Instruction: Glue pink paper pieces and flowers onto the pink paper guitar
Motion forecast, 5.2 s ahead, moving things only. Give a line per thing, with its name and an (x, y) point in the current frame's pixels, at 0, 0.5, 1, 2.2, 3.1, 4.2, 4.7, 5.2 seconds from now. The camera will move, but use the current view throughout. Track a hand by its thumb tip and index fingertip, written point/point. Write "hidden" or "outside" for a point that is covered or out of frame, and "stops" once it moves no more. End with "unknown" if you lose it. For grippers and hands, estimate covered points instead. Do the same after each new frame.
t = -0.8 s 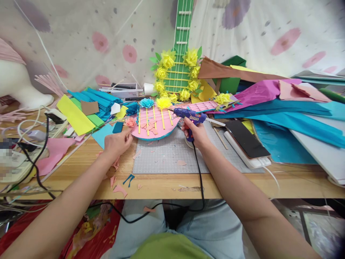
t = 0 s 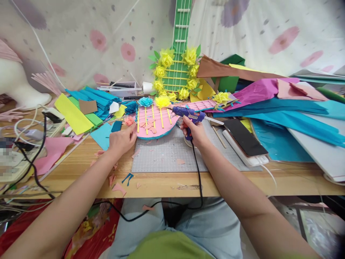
blue hot glue gun: (189, 116) (187, 118) (183, 120) (180, 121) (182, 120) (189, 116) (183, 119) (179, 123)
left hand: (133, 132)/(133, 124) (145, 127)/(143, 119) (152, 133)/(154, 124) (151, 130)/(142, 110) (149, 129)/(140, 107) (149, 124)/(144, 107) (151, 127)/(137, 113) (148, 128)/(133, 118)
right hand: (184, 115)/(183, 125) (181, 118)/(182, 127) (177, 120)/(180, 129) (174, 123)/(177, 131) (175, 123)/(177, 131) (182, 116)/(182, 126) (176, 121)/(178, 130) (172, 125)/(176, 133)

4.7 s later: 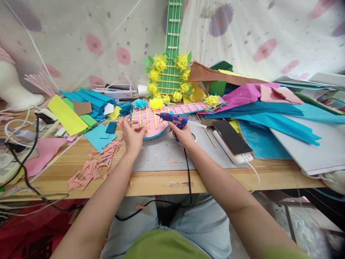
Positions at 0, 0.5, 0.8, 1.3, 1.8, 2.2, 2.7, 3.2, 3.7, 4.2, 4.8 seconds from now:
blue hot glue gun: (174, 120) (171, 123) (167, 126) (166, 127) (167, 127) (167, 126) (206, 110) (194, 123) (195, 125) stops
small pink paper piece: (144, 125) (142, 127) (143, 128) (143, 128) (144, 128) (145, 128) (143, 128) (138, 126) (115, 121) (123, 124) (123, 123)
left hand: (145, 128)/(131, 115) (142, 129)/(127, 119) (143, 130)/(129, 122) (144, 130)/(129, 123) (146, 131)/(132, 122) (147, 131)/(133, 121) (144, 130)/(130, 119) (140, 127)/(130, 124) (118, 121)/(110, 122) (121, 120)/(119, 123) (124, 120)/(121, 121)
right hand: (169, 122)/(171, 130) (165, 126)/(169, 133) (163, 131)/(167, 135) (162, 132)/(165, 135) (162, 132)/(166, 135) (162, 131)/(169, 136) (198, 112)/(198, 121) (189, 126)/(193, 129) (212, 110)/(233, 101) (120, 125)/(126, 122) (121, 121)/(126, 122)

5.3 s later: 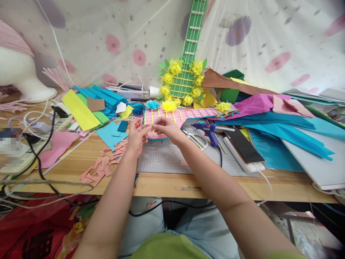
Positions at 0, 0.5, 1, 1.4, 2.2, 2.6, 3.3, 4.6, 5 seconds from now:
small pink paper piece: (151, 127) (148, 127) (146, 124) (157, 125) (155, 131) (147, 130) (143, 131) stops
left hand: (152, 126)/(142, 119) (149, 125)/(137, 120) (148, 124)/(136, 121) (127, 124)/(121, 122) (144, 133)/(141, 116) (141, 128)/(133, 114) (141, 128)/(133, 114) (145, 131)/(136, 113) (142, 131)/(137, 113)
right hand: (151, 125)/(156, 125) (148, 125)/(152, 126) (145, 123)/(148, 124) (157, 124)/(159, 123) (155, 134)/(157, 132) (149, 134)/(150, 129) (143, 129)/(147, 128) (146, 131)/(144, 129) (143, 133)/(143, 128)

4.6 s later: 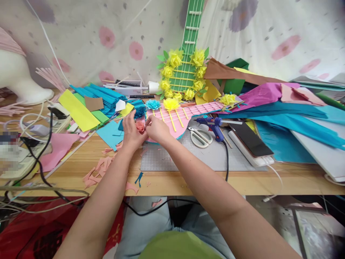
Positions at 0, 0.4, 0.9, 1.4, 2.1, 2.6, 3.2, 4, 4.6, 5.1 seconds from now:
blue hot glue gun: (213, 125) (213, 125) (213, 125) (213, 125) (213, 125) (215, 124) (214, 119) (211, 116) (188, 128) (190, 127)
left hand: (147, 128)/(136, 110) (143, 129)/(137, 110) (121, 126)/(117, 114) (136, 117)/(135, 119) (164, 136)/(164, 133) (162, 134)/(163, 132) (160, 127)/(155, 123) (157, 132)/(156, 125) (161, 130)/(154, 124) (161, 131)/(155, 125)
right hand: (148, 129)/(146, 126) (145, 131)/(144, 126) (162, 125)/(157, 118) (184, 124)/(185, 124) (205, 136)/(213, 140) (209, 127)/(222, 128) (209, 120)/(210, 125) (204, 121)/(201, 126) (184, 133)/(188, 138) (184, 132)/(189, 137)

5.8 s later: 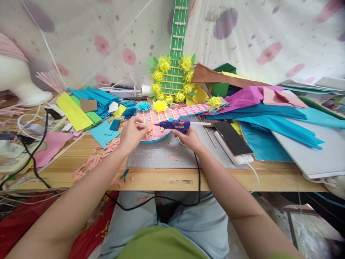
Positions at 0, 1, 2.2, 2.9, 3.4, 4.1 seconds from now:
blue hot glue gun: (176, 126) (183, 122) (200, 126) stops
small pink paper piece: (149, 128) (142, 120) (124, 115) (114, 119) (113, 124) (124, 129)
left hand: (148, 129)/(142, 124) (146, 121)/(136, 118) (125, 114)/(114, 114) (114, 119)/(105, 117) (113, 125)/(107, 121) (125, 131)/(122, 124)
right hand: (171, 130)/(174, 134) (177, 125)/(180, 127) (194, 131)/(199, 131) (147, 127)/(150, 122) (126, 127)/(119, 122) (128, 129)/(126, 124)

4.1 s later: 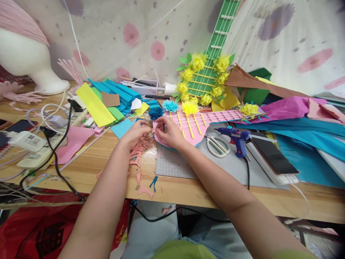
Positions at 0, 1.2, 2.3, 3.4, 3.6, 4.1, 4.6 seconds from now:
left hand: (153, 131)/(149, 123) (153, 131)/(149, 124) (158, 118)/(152, 123) (158, 117)/(153, 124) (159, 118)/(154, 123) (158, 118)/(154, 123) (144, 102)/(140, 106)
right hand: (157, 130)/(155, 124) (157, 130)/(155, 125) (154, 128)/(156, 123) (156, 128)/(157, 123) (157, 129)/(157, 123) (156, 127)/(156, 121) (174, 110)/(174, 107)

